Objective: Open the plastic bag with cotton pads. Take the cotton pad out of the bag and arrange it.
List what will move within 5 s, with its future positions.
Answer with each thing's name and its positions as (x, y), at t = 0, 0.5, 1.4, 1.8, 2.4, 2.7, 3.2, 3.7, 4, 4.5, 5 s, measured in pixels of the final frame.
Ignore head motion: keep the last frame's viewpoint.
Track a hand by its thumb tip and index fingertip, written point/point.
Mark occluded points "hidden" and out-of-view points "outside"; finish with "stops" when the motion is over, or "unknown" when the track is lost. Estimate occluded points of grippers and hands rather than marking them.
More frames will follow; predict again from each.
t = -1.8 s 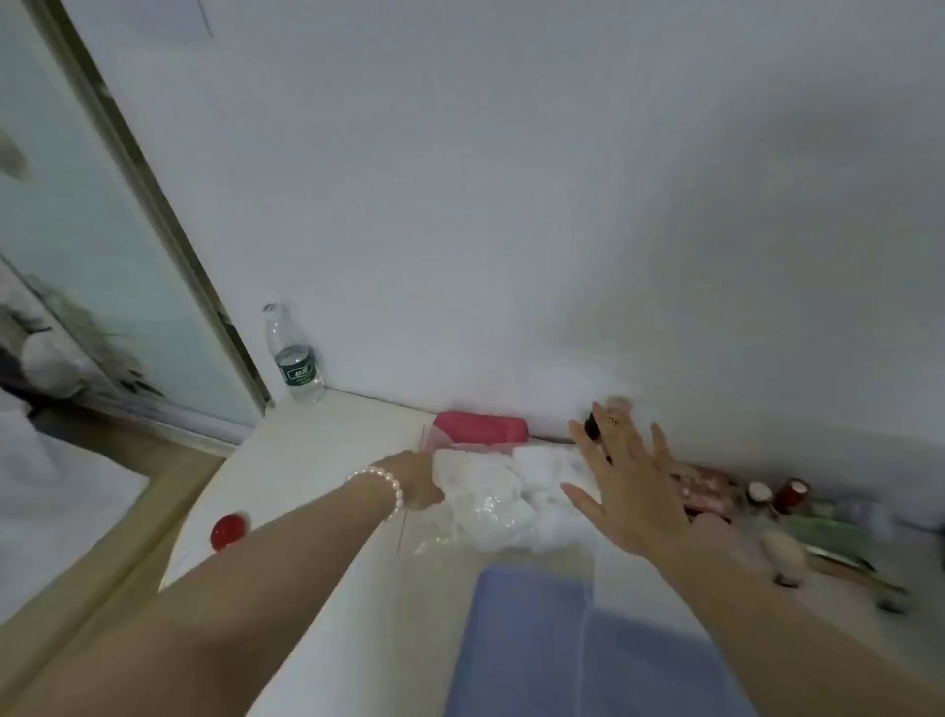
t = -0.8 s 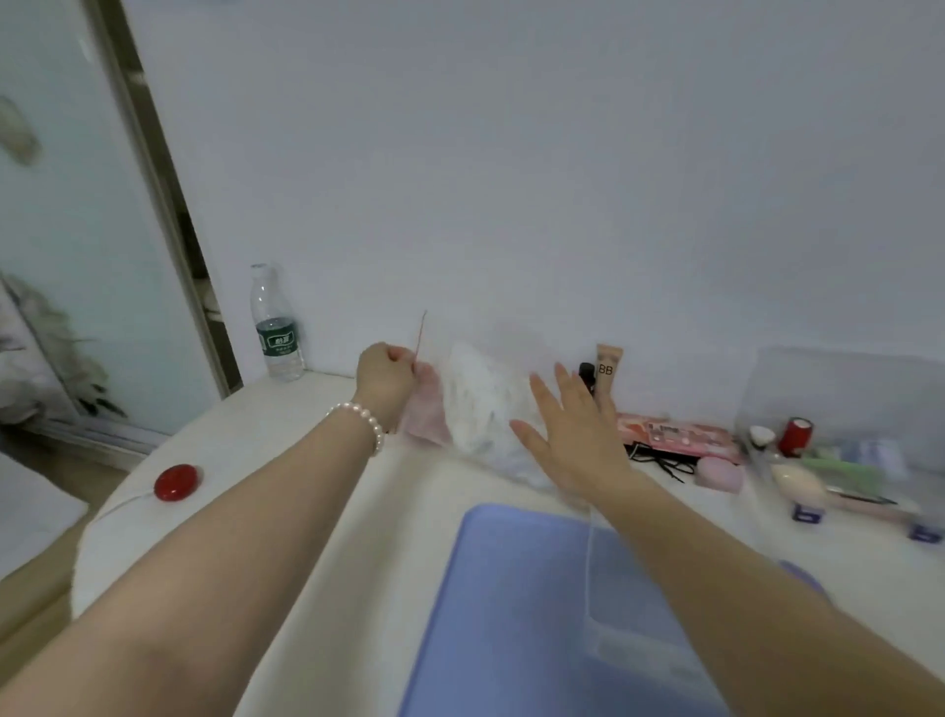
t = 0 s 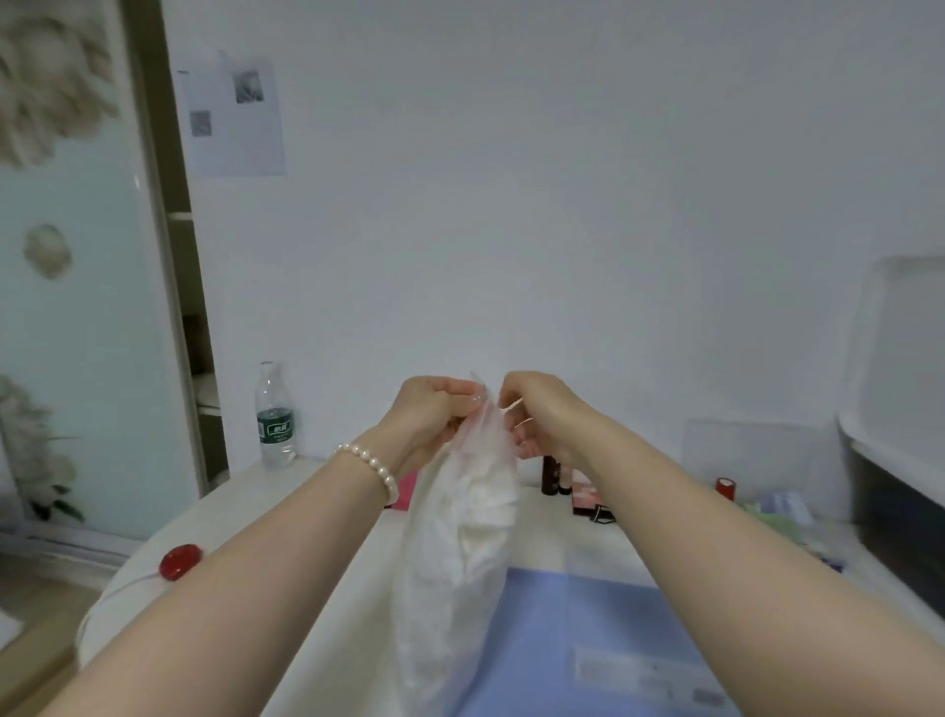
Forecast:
clear zip bag of cotton pads: (455, 554) (522, 527) (535, 547) (532, 555) (508, 550) (505, 545) (635, 461) (748, 574) (713, 594) (629, 584) (801, 618)
blue plastic tray: (591, 658) (591, 658) (591, 658) (591, 658) (591, 658) (591, 658) (591, 658) (591, 658) (622, 714) (535, 693) (543, 685)
left hand: (477, 409)/(484, 399) (510, 426)/(509, 414) (486, 419)/(484, 434) (489, 427)/(514, 443) (394, 443)/(437, 418) (440, 462)/(470, 396) (598, 325)/(601, 259) (558, 522)/(543, 501) (520, 644)/(509, 610) (443, 611)/(438, 591) (652, 570)/(663, 551)
right hand: (497, 399)/(500, 408) (496, 416)/(504, 431) (548, 438)/(578, 451) (554, 430)/(554, 432) (545, 412)/(562, 435) (554, 481)/(555, 510) (618, 521)/(554, 555) (870, 605)/(828, 604) (817, 617)/(791, 632) (722, 597)/(702, 618) (904, 605)/(898, 634)

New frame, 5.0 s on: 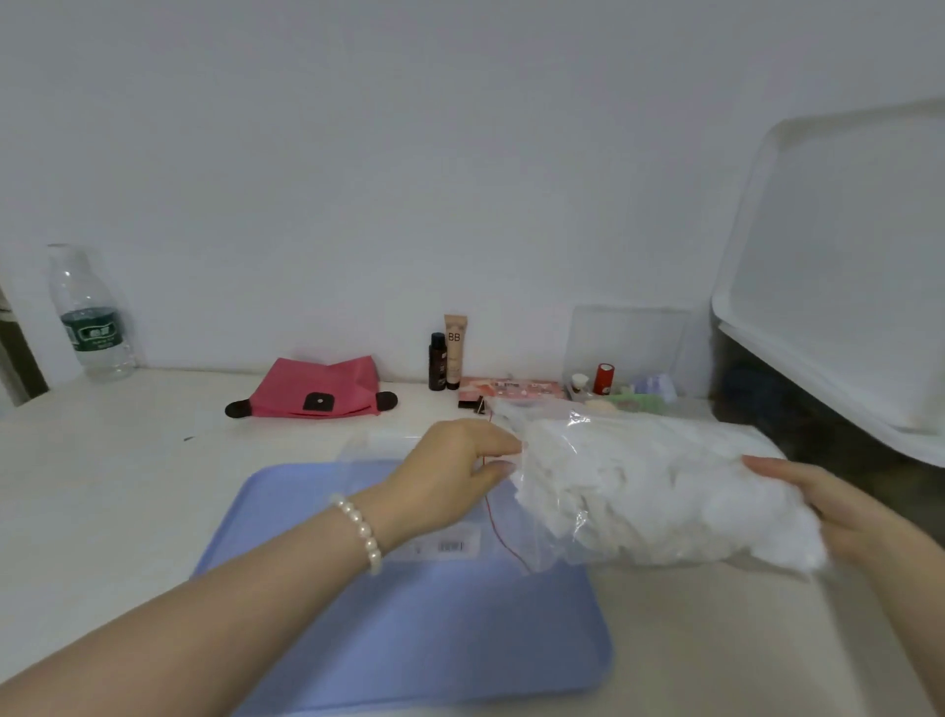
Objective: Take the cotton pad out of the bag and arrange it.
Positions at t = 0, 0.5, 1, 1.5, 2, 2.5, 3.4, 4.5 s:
clear zip bag of cotton pads: (650, 488) (659, 497) (699, 502) (723, 499) (716, 495) (711, 499) (573, 478) (573, 478)
stack of white cotton pads: hidden hidden hidden hidden (581, 470) (567, 468) (438, 400) (429, 420)
left hand: (510, 457)/(525, 437) (534, 463)/(539, 432) (506, 465)/(528, 458) (588, 534)/(593, 465) (555, 472)/(563, 466) (537, 445)/(539, 440) (436, 411)/(445, 405) (430, 403)/(447, 403)
right hand: (741, 466)/(732, 491) (705, 453)/(741, 421) (536, 462)/(551, 401) (620, 446)/(597, 415) (637, 453)/(607, 417) (574, 509)/(606, 441) (446, 406)/(445, 396) (437, 431)/(445, 428)

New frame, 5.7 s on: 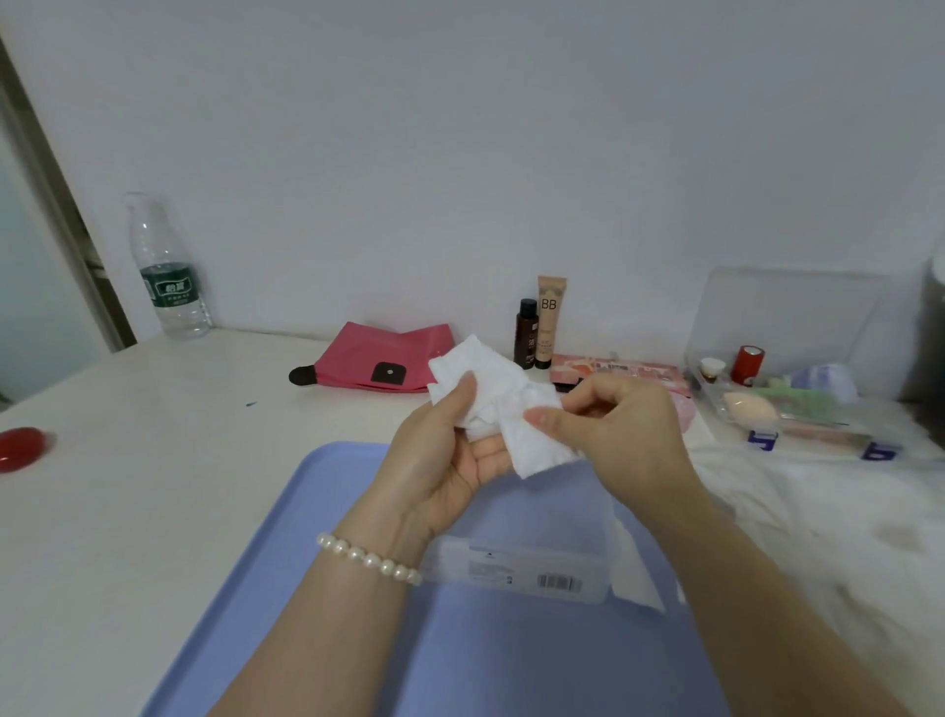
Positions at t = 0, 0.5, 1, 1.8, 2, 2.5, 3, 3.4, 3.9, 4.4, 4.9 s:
stack of white cotton pads: (505, 405) (529, 420) (534, 427) (542, 432) (535, 428) (548, 419) (534, 435) (531, 437) (530, 433) (521, 438) (515, 410)
left hand: (479, 375)/(517, 384) (541, 412)/(537, 384) (511, 382)/(550, 384) (511, 368)/(573, 385) (518, 380)/(558, 383) (534, 438)/(542, 406) (533, 414)/(547, 398) (522, 395)/(544, 397) (513, 392)/(542, 394) (510, 393)/(525, 404) (496, 386)/(498, 380)
right hand: (525, 414)/(553, 421) (561, 387)/(537, 377) (539, 391)/(542, 382) (541, 397)/(551, 369) (533, 418)/(547, 387) (595, 388)/(579, 353) (549, 395)/(559, 383) (547, 397)/(543, 371) (553, 395)/(547, 363) (641, 340)/(639, 323) (642, 341)/(636, 320)

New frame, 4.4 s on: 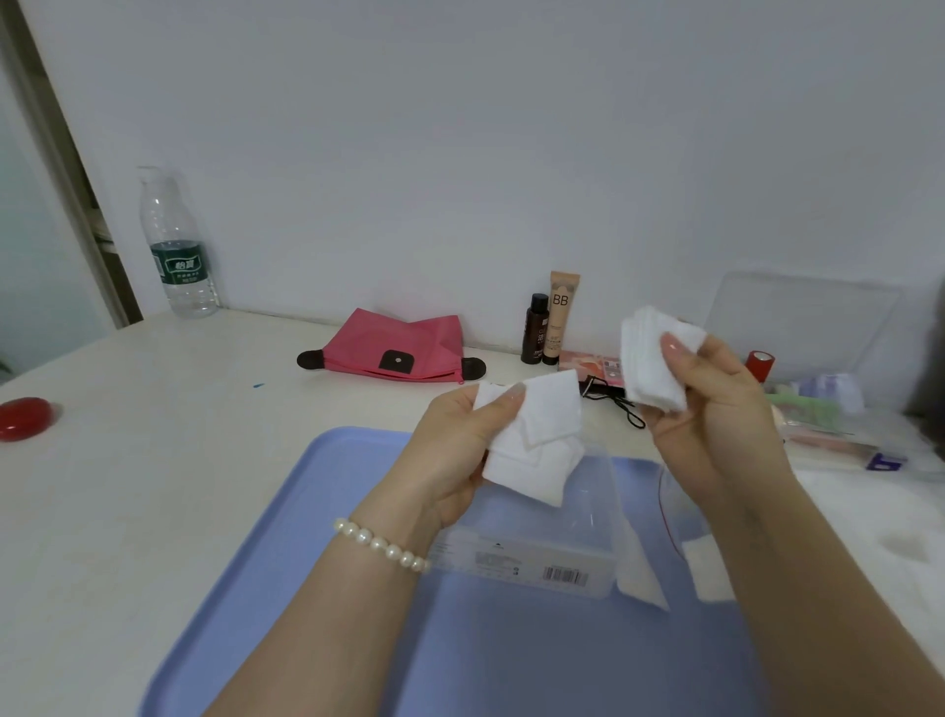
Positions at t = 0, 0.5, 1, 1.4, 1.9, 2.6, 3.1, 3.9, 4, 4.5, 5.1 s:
stack of white cotton pads: (534, 432) (529, 403) (558, 403) (560, 406) (567, 431) (551, 431) (552, 424) (547, 415) (547, 416) (549, 419) (517, 397)
left hand: (525, 386)/(539, 397) (511, 378)/(513, 373) (543, 399)/(540, 384) (550, 399)/(558, 381) (558, 424)/(566, 401) (535, 404)/(538, 399) (533, 402)/(556, 395) (521, 405)/(536, 387) (525, 402)/(544, 389) (528, 381)/(562, 393) (505, 381)/(516, 378)
right hand: (660, 339)/(660, 321) (662, 340)/(657, 319) (576, 373)/(583, 350) (571, 376)/(586, 352) (660, 336)/(650, 314) (567, 409)/(556, 394) (555, 392)/(555, 368) (552, 403)/(540, 386) (545, 403)/(544, 387) (534, 400)/(565, 385) (626, 361)/(621, 369)

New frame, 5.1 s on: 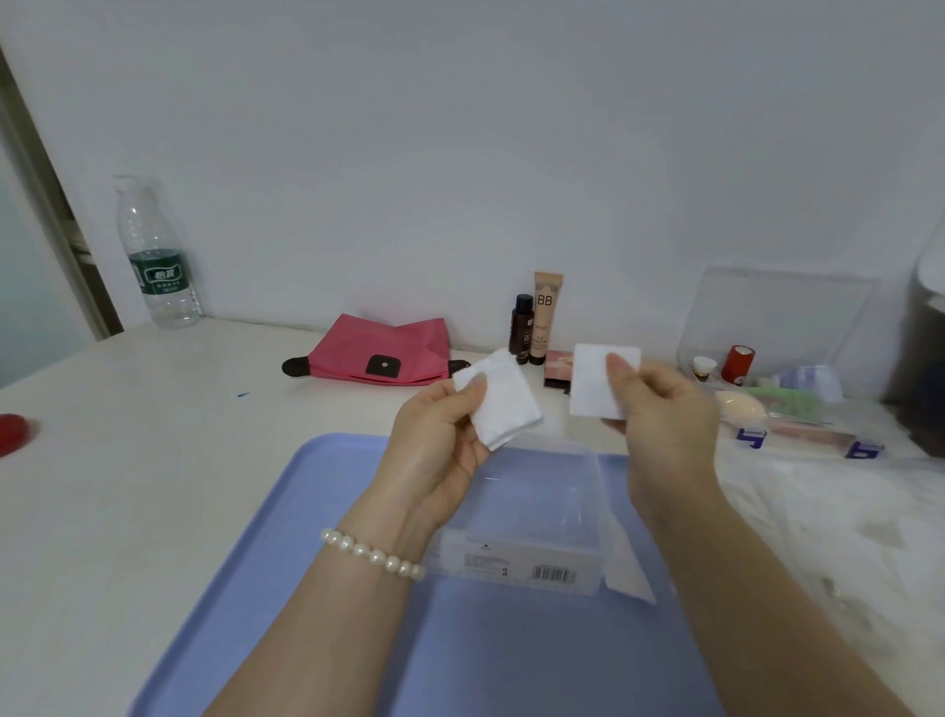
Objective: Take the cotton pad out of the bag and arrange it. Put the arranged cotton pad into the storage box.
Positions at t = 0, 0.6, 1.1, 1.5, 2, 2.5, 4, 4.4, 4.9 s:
stack of white cotton pads: (501, 398) (522, 414) (512, 406) (497, 442) (445, 485) (417, 485) stops
thin stack of white cotton pads: hidden hidden hidden hidden hidden hidden hidden (637, 503) (602, 470)
clear storage box with barcode label: (517, 526) (517, 526) (517, 526) (517, 526) (517, 526) (484, 527) (507, 536) stops
left hand: (489, 382)/(499, 379) (512, 393)/(535, 393) (517, 407)/(501, 384) (497, 448)/(505, 410) (392, 437)/(395, 426) (403, 455)/(406, 455) (587, 610)/(609, 599) (629, 492)/(627, 505) (593, 450)/(602, 449)
right hand: (607, 359)/(602, 367) (527, 385)/(539, 387) (586, 340)/(592, 368) (486, 383)/(501, 403) (466, 441)/(476, 437) (427, 436)/(440, 433) (671, 522)/(684, 544) (687, 421)/(699, 462) (592, 437)/(595, 439)

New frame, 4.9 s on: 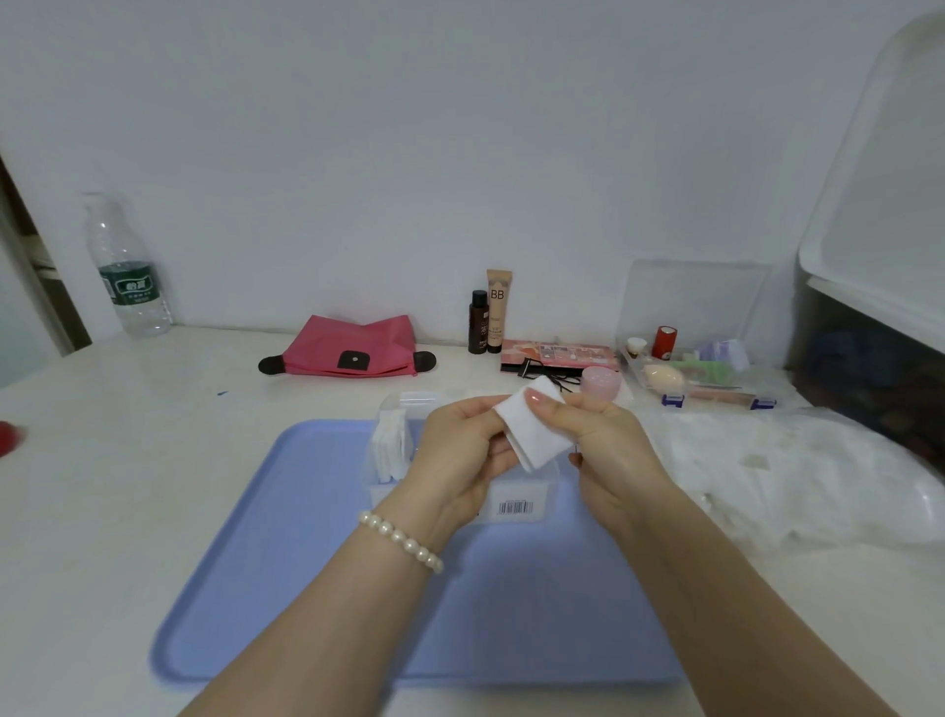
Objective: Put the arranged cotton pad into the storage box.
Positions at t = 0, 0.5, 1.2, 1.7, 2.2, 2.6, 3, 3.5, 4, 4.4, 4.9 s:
clear zip bag of cotton pads: (783, 480) (783, 480) (783, 480) (783, 480) (789, 471) (774, 474) (718, 483) (689, 479) (674, 478) (663, 458) (663, 458)
thin stack of white cotton pads: (534, 423) (534, 430) (523, 433) (532, 448) (509, 434) (507, 433) (502, 426) (495, 426) (453, 424) (452, 365) hidden
loose bunch of white cotton pads: hidden hidden hidden hidden (591, 415) (575, 411) (586, 385) (588, 374) (577, 345) (564, 322) (507, 398)
clear storage box with barcode label: (461, 473) (461, 473) (461, 473) (461, 473) (461, 473) (461, 473) (461, 473) (453, 471) (415, 465) (424, 472) (424, 472)
left hand: (528, 409)/(534, 407) (510, 405)/(534, 406) (505, 427)/(492, 405) (509, 441)/(529, 431) (482, 428)/(505, 413) (481, 429)/(505, 414) (507, 425)/(503, 398) (529, 498)/(501, 396) (482, 488)/(455, 389) (434, 339)/(447, 338) (471, 411)/(488, 376)
right hand: (525, 396)/(528, 398) (523, 402)/(536, 408) (634, 438)/(612, 432) (627, 451)/(608, 441) (622, 400)/(606, 391) (589, 398)/(586, 397) (612, 379)/(607, 377) (632, 363)/(615, 359) (623, 332)/(604, 326) (596, 309)/(605, 299) (529, 374)/(523, 364)

